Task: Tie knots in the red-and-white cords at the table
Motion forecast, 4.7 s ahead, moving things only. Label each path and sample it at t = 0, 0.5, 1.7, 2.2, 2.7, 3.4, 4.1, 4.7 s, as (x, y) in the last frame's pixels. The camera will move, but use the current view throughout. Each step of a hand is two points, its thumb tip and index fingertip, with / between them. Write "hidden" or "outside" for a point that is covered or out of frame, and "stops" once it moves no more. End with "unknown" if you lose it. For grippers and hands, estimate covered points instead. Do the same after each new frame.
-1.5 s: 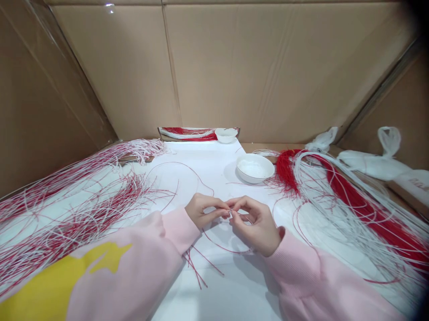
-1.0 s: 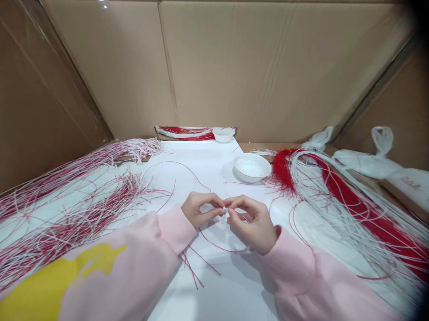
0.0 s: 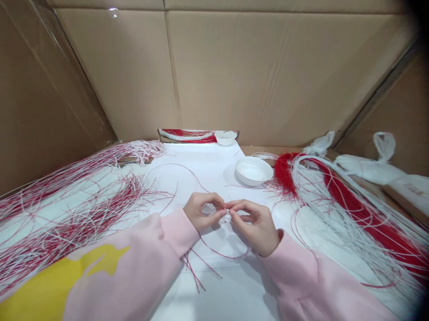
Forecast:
thin red-and-white cord: (214, 251) (214, 251) (222, 251) (224, 256) (224, 256) (223, 248) (217, 253) (217, 250)
left hand: (227, 213)/(227, 212) (224, 208)/(223, 213) (226, 215)/(221, 203) (227, 213)/(219, 209) (223, 211)/(220, 209) (225, 216)/(222, 213) (224, 201)/(223, 207) (221, 194)/(221, 200)
right hand: (230, 213)/(229, 215) (233, 216)/(234, 217) (239, 221)/(234, 221) (234, 227)/(231, 229) (233, 211)/(236, 213) (229, 198)/(232, 199) (226, 204)/(229, 207) (236, 198)/(237, 200)

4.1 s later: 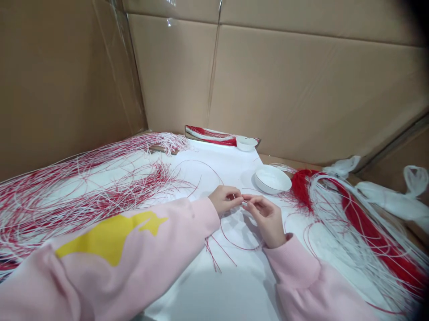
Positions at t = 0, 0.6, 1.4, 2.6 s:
thin red-and-white cord: (233, 243) (232, 242) (232, 223) (235, 233)
left hand: (244, 200)/(241, 205) (241, 194)/(240, 199) (236, 181)/(228, 187) (233, 194)/(228, 197)
right hand: (248, 202)/(249, 206) (257, 199)/(257, 201) (269, 196)/(272, 201) (260, 214)/(260, 210)

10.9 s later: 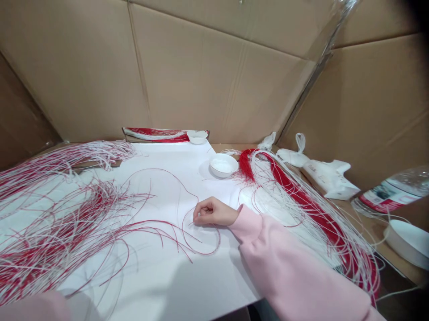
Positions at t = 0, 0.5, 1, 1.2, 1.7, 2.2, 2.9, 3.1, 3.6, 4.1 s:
thin red-and-white cord: (190, 246) (183, 233) (133, 177) (135, 183) (120, 174) (121, 172) (123, 170) (128, 171) (135, 176) (140, 178)
right hand: (195, 223)/(196, 222) (193, 202)/(196, 202) (148, 76)/(158, 90) (166, 74)/(162, 74) (159, 99)/(148, 85) (158, 103)/(146, 84) (163, 103)/(148, 85) (162, 105)/(147, 93) (167, 112)/(154, 99) (168, 107)/(157, 96)

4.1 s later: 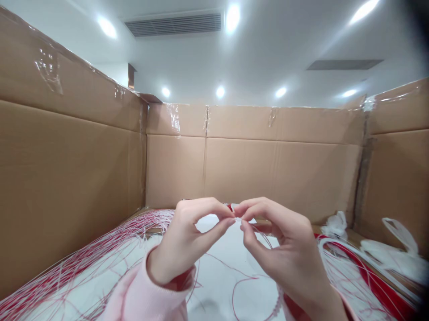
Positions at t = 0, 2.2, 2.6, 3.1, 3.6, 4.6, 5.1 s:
thin red-and-white cord: (235, 285) (276, 310) (275, 312) outside (258, 284) (244, 287) (243, 287)
right hand: (247, 229)/(244, 228) (250, 233)/(248, 236) (250, 233)/(248, 237) (250, 233)/(250, 237) (263, 220)/(263, 224) (258, 233)/(266, 235) (258, 231)/(265, 235)

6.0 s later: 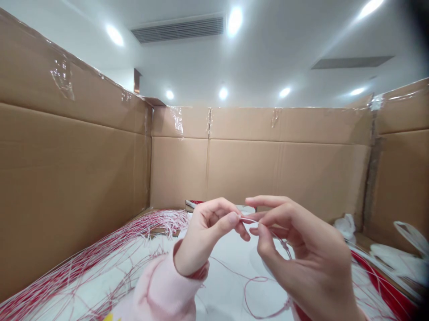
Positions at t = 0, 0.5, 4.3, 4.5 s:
thin red-and-white cord: (246, 284) (246, 284) (272, 298) (269, 308)
left hand: (238, 214)/(242, 219) (239, 214)/(242, 220) (257, 224)/(258, 223) (246, 229)/(248, 231)
right hand: (259, 233)/(262, 233) (259, 232)/(263, 234) (270, 229)/(273, 235) (270, 240)/(269, 240)

